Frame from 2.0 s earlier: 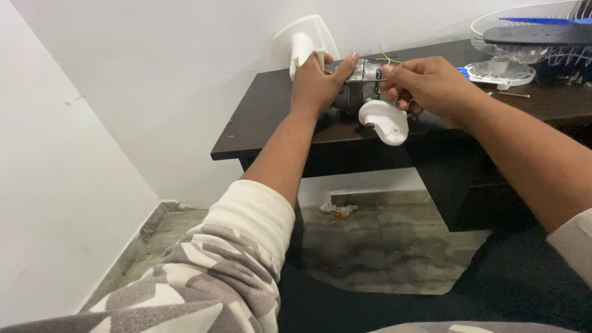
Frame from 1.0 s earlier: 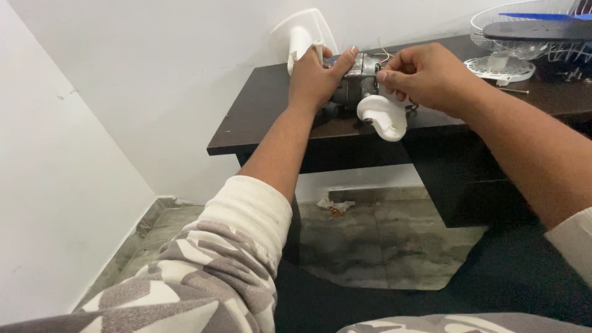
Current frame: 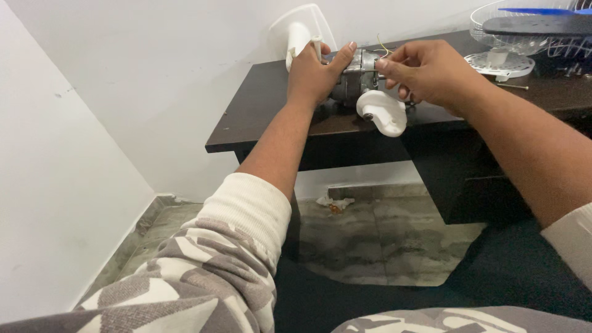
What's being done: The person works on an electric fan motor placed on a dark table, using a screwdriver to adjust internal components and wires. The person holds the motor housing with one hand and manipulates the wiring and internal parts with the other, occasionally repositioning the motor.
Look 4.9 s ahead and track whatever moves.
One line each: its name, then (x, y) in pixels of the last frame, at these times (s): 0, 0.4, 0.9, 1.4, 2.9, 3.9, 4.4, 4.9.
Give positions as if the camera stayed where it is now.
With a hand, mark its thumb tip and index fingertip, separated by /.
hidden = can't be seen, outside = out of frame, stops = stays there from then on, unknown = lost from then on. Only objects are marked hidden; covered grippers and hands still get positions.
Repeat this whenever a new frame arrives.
grey metal fan motor with white bracket: (356, 77) (357, 77) (357, 76) (358, 76) (359, 77) (398, 53) stops
long thin metal screw: (361, 71) (365, 71) (364, 71) (364, 71) (442, 46) (533, 49) (554, 69) (554, 69)
left hand: (355, 50)/(327, 55) (355, 50)/(328, 57) (354, 49)/(330, 55) (356, 50)/(328, 55) (355, 52)/(333, 56) (357, 148)/(345, 146) (376, 224)/(368, 226) (380, 238)/(356, 263)
right hand: (384, 67)/(387, 77) (385, 75)/(393, 72) (386, 75)/(390, 73) (381, 69)/(384, 78) (453, 53)/(456, 50) (548, 47)/(558, 42) (489, 69)/(481, 73) (534, 73)/(527, 74)

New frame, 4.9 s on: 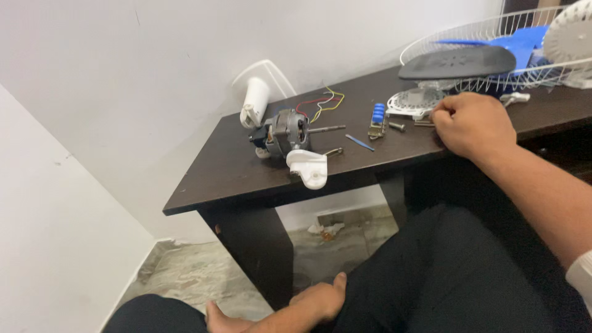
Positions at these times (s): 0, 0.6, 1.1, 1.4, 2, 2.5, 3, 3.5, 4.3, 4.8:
grey metal fan motor with white bracket: (286, 132) (286, 132) (286, 132) (300, 129) (280, 124) (276, 117) (282, 113) (278, 119) (283, 120) (277, 129)
left hand: (339, 274)/(324, 299) (346, 165)/(329, 162) (313, 206)/(310, 139) (312, 189)/(304, 152) (268, 91)/(277, 100) (261, 55)/(278, 85) (265, 47)/(284, 65) (280, 53)/(291, 83) (325, 57)/(313, 82) (293, 61)/(285, 94)
right hand: (438, 114)/(437, 112) (452, 119)/(454, 116) (447, 118)/(447, 118) (447, 110)/(449, 108) (455, 108)/(458, 108) (430, 112)/(425, 109) (306, 122)/(314, 97) (303, 138)/(307, 111) (310, 135)/(321, 129) (310, 133)/(318, 125)

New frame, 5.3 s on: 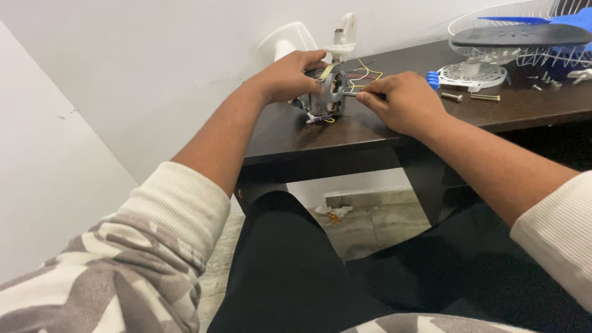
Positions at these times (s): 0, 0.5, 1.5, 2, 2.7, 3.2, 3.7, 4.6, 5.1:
small blue screwdriver: hidden hidden (407, 118) (381, 113) (344, 101) (346, 102) (349, 100) (351, 108) (349, 107)
left hand: (326, 92)/(320, 48) (363, 65)/(354, 64) (356, 86)/(346, 78) (357, 89)/(341, 70) (374, 83)/(345, 73) (374, 86)/(348, 78) (372, 88)/(346, 77) (327, 64)/(290, 68) (318, 73)/(304, 85)
right hand: (356, 97)/(362, 92) (367, 90)/(368, 92) (409, 140)/(417, 124) (393, 129)/(393, 129) (349, 98)/(351, 111) (357, 94)/(351, 109) (359, 92)/(351, 107) (358, 100)/(356, 114) (359, 100)/(354, 115)

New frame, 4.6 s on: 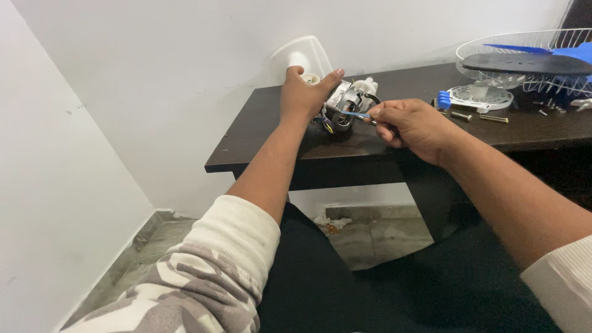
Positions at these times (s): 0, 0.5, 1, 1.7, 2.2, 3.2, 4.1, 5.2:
small blue screwdriver: (361, 116) (359, 114) (358, 118) (360, 111) (357, 112) (366, 111) (368, 103) (370, 105)
left hand: (341, 71)/(302, 72) (333, 79)/(315, 90) (338, 83)/(320, 90) (339, 79)/(313, 89) (339, 81)/(313, 90) (347, 90)/(298, 78) (349, 99)/(318, 86) (349, 101)/(318, 81)
right hand: (373, 109)/(370, 123) (374, 108)/(367, 124) (364, 123)/(368, 126) (370, 104)/(366, 123) (365, 110)/(362, 118) (380, 104)/(368, 117) (378, 107)/(369, 108) (378, 101)/(375, 115)

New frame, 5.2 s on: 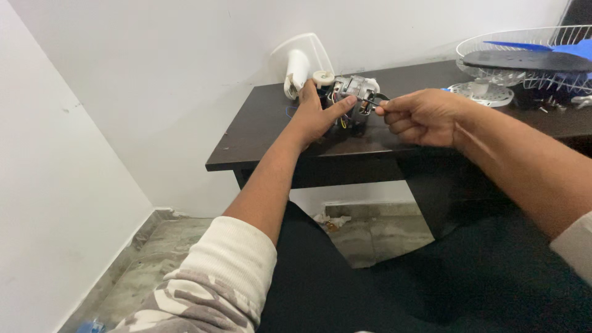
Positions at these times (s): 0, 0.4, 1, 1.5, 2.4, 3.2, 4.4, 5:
left hand: (352, 100)/(320, 80) (350, 101)/(318, 79) (351, 100)/(308, 78) (351, 100)/(314, 76) (352, 103)/(322, 81) (352, 100)/(324, 82) (352, 101)/(309, 73) (352, 103)/(306, 71)
right hand: (382, 101)/(379, 115) (377, 101)/(381, 102) (382, 104)/(377, 96) (381, 99)/(372, 114) (376, 104)/(377, 101) (378, 100)/(374, 110) (375, 105)/(370, 113) (375, 109)/(376, 106)

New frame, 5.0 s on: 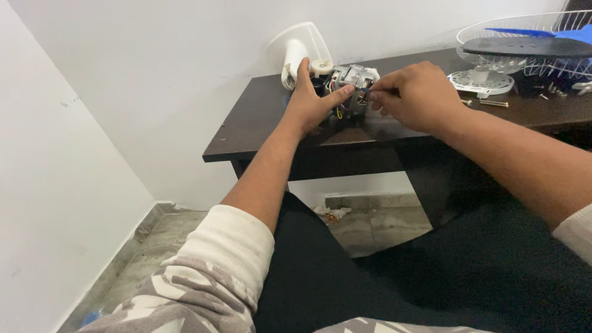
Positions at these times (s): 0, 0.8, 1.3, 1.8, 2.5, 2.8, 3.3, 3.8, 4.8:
small blue screwdriver: (368, 91) (376, 92) (366, 90) (366, 87) (369, 89) (366, 91) (364, 82) (372, 76) (378, 89)
left hand: (350, 92)/(303, 59) (350, 90)/(307, 59) (351, 89)/(316, 60) (350, 89)/(315, 59) (350, 91)/(317, 62) (350, 90)/(319, 60) (348, 84)/(318, 61) (347, 81)/(315, 61) (343, 82)/(310, 66)
right hand: (373, 97)/(375, 94) (372, 88)/(369, 97) (370, 96)/(375, 101) (371, 92)/(374, 90) (382, 86)/(373, 91) (375, 88)/(370, 92) (368, 85)/(369, 82) (374, 84)/(377, 85) (378, 87)/(374, 88)

